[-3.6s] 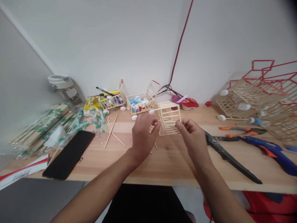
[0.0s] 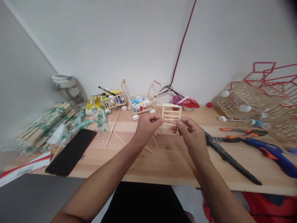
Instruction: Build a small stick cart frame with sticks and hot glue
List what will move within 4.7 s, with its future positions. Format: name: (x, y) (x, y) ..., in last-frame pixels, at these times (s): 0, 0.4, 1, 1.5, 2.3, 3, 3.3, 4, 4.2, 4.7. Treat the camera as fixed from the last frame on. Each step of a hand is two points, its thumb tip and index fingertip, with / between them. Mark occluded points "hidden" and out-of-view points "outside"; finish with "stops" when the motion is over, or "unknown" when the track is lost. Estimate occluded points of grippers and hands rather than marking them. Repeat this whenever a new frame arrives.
small wooden stick cart frame: (170, 119) (170, 119) (168, 119) (168, 118) (167, 117) (168, 118) (167, 117) (164, 114) stops
left hand: (166, 120)/(163, 122) (165, 120)/(164, 122) (163, 120)/(162, 120) (163, 120)/(161, 120) (161, 119)/(160, 121) (161, 120)/(161, 123) (161, 118)/(162, 121) (156, 111)/(157, 117) (155, 113)/(157, 120) (158, 117)/(157, 118)
right hand: (177, 120)/(176, 122) (176, 121)/(176, 124) (176, 122)/(173, 125) (176, 121)/(174, 124) (173, 126)/(170, 126) (174, 121)/(173, 128) (175, 120)/(172, 127) (171, 113)/(167, 118) (169, 113)/(167, 120) (174, 112)/(167, 121)

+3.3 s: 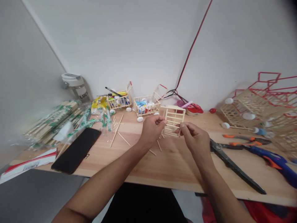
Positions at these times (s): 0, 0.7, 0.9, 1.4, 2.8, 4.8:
small wooden stick cart frame: (173, 121) (170, 118) (169, 117) (170, 117) (177, 126) (175, 128)
left hand: (167, 121)/(168, 125) (163, 115)/(162, 120) (161, 116)/(163, 123) (164, 121)/(163, 121) (168, 119)/(169, 123) (163, 120)/(166, 121)
right hand: (181, 124)/(177, 131) (177, 117)/(172, 122) (175, 117)/(172, 123) (180, 116)/(172, 124) (235, 140)/(228, 140) unknown

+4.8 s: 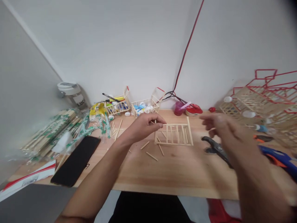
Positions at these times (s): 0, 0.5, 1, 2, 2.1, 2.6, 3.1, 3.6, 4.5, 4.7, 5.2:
small wooden stick cart frame: (174, 134) (180, 136) (176, 136) (170, 142) (170, 142) (170, 142) (168, 136) (170, 136) (169, 142) (169, 142) (171, 140)
left hand: (162, 126)/(165, 126) (168, 123)/(173, 127) (164, 124)/(166, 120) (162, 129)/(163, 132) (162, 129)/(164, 134) (163, 129)/(165, 133) (153, 123)/(158, 121) (160, 127)/(162, 125) (164, 132)/(167, 133) (164, 132)/(167, 132) (161, 126)/(166, 123)

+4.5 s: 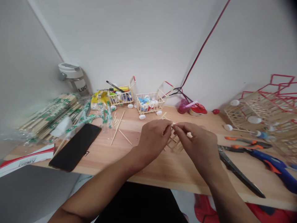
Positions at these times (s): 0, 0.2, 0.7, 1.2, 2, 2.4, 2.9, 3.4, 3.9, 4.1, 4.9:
small wooden stick cart frame: (174, 138) (174, 138) (177, 136) (180, 127) (178, 130) (176, 130) (175, 124) (168, 114) (163, 112) (167, 117) (171, 126)
short wooden stick: hidden hidden hidden hidden hidden hidden (172, 141) (173, 135) (173, 132) (195, 122) (172, 131)
left hand: (170, 127)/(173, 128) (170, 127)/(173, 127) (169, 121)/(173, 117) (163, 117)/(165, 116) (165, 123)/(164, 107) (170, 124)/(166, 118) (166, 120)/(163, 119) (157, 111)/(153, 110) (153, 110)/(150, 109) (158, 114)/(155, 113) (164, 122)/(166, 115)
right hand: (176, 127)/(174, 128) (175, 127)/(174, 129) (181, 125)/(179, 127) (187, 120)/(186, 126) (179, 121)/(176, 124) (175, 123)/(172, 126) (206, 120)/(200, 119) (168, 131)/(165, 131) (174, 131)/(175, 133) (192, 125)/(192, 126) (174, 131)/(174, 132)

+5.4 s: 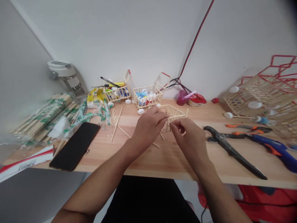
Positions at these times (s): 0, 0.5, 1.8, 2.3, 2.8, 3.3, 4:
small wooden stick cart frame: (172, 117) (163, 114) (179, 116) (179, 118) (178, 118) (178, 121) (177, 121)
short wooden stick: (170, 126) hidden (175, 117) (175, 119) (174, 120) (174, 122) (174, 123)
left hand: (166, 118)/(170, 117) (170, 124)/(166, 124) (174, 114)/(172, 117) (174, 115)/(172, 120) (175, 115)/(174, 121) (178, 122)/(175, 120) (175, 123)/(170, 118)
right hand: (172, 125)/(174, 129) (170, 126)/(169, 129) (184, 121)/(182, 127) (183, 123)/(180, 130) (182, 124)/(180, 131) (183, 125)/(181, 131) (181, 123)/(179, 130)

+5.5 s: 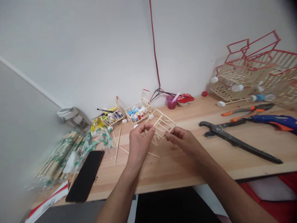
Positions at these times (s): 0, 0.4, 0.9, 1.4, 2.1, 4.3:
small wooden stick cart frame: (163, 126) (163, 126) (163, 126) (163, 125) (164, 125) (161, 121)

